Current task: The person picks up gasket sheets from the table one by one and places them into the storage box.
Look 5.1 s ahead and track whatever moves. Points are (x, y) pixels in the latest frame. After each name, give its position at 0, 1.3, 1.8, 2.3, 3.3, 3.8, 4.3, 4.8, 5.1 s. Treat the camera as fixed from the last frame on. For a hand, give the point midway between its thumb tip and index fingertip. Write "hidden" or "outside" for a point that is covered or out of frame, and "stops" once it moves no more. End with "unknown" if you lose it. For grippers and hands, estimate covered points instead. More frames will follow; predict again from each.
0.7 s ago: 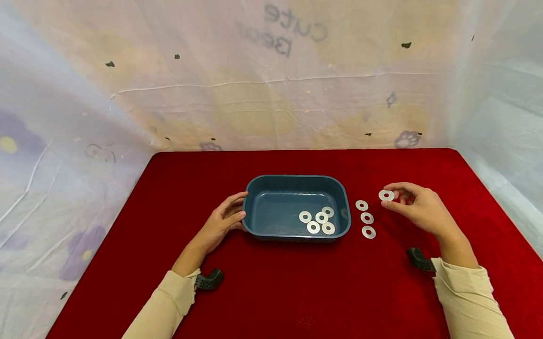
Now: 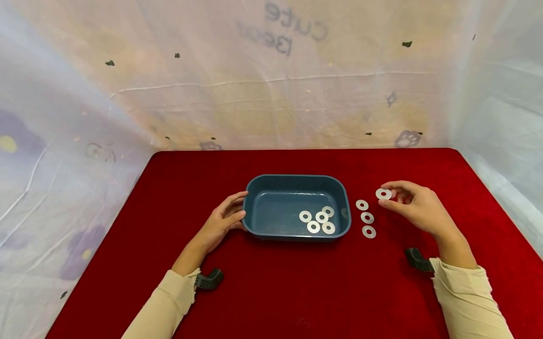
silver metal ring gasket: (384, 194) (378, 194) (373, 195) (365, 198) (349, 206) (319, 217) stops
right hand: (379, 197) (373, 197) (368, 199) (361, 202) (344, 209) (343, 209) (350, 206) (364, 212) (364, 218)

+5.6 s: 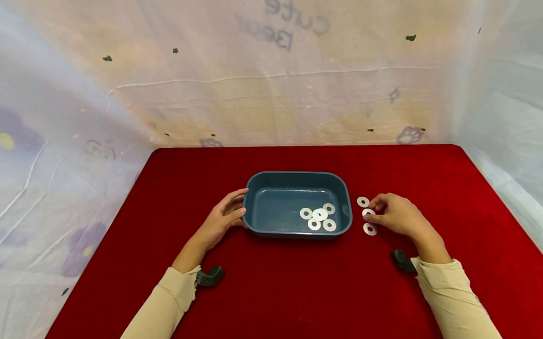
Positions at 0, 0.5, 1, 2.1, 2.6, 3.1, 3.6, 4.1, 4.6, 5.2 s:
silver metal ring gasket: (369, 214) (375, 213) (376, 215) (378, 209) (377, 216) (379, 217) (379, 214) (380, 209) (380, 204) (381, 201)
right hand: (366, 215) (371, 214) (374, 218) (375, 213) (375, 218) (375, 220) (376, 218) (376, 214) (376, 209) (377, 205)

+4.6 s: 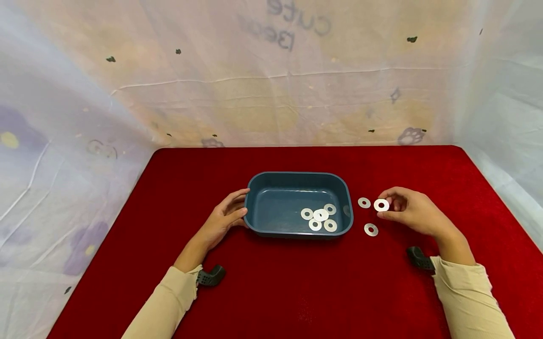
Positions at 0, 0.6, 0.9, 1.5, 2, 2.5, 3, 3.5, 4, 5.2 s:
silver metal ring gasket: (381, 204) (382, 201) (383, 199) (385, 196) (386, 195) (382, 196) (376, 197) (369, 199) (362, 201) (332, 218)
right hand: (377, 210) (378, 205) (379, 204) (381, 200) (382, 200) (378, 200) (371, 201) (364, 203) (356, 205) (355, 206)

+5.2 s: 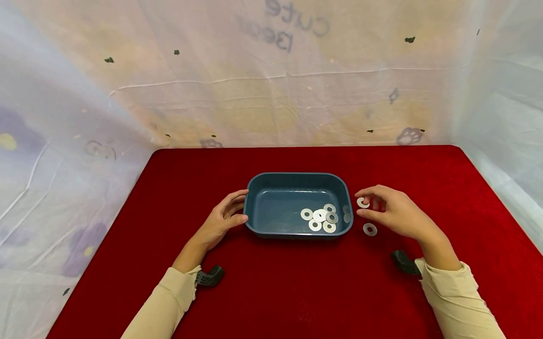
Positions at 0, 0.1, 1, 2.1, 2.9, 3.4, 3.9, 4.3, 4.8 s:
silver metal ring gasket: (370, 230) (370, 230) (369, 229) (372, 230) (373, 230) (374, 228) (375, 216) (375, 212) (377, 204)
right hand: (355, 206) (358, 206) (365, 228) (368, 234) (369, 235) (370, 233) (370, 221) (369, 216) (373, 207)

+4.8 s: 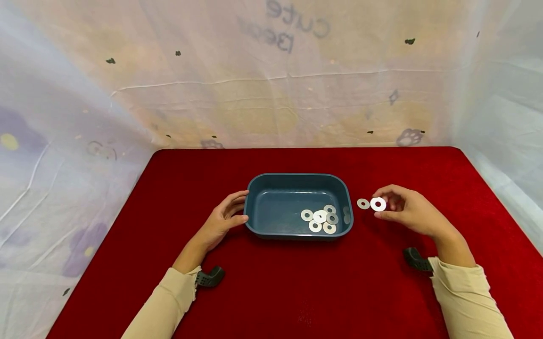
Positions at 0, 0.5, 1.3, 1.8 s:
silver metal ring gasket: (378, 204) (379, 196) (378, 180) (367, 175)
right hand: (373, 208) (373, 199) (372, 182) (363, 177)

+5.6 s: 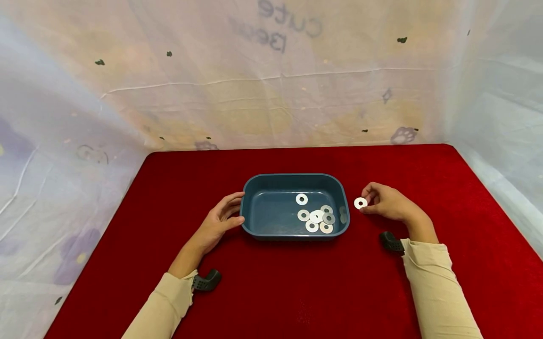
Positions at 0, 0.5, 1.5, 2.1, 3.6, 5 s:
silver metal ring gasket: (361, 202) (361, 203) (362, 203) (362, 201) (364, 192) (366, 185)
right hand: (361, 206) (358, 207) (360, 207) (360, 205) (360, 195) (363, 188)

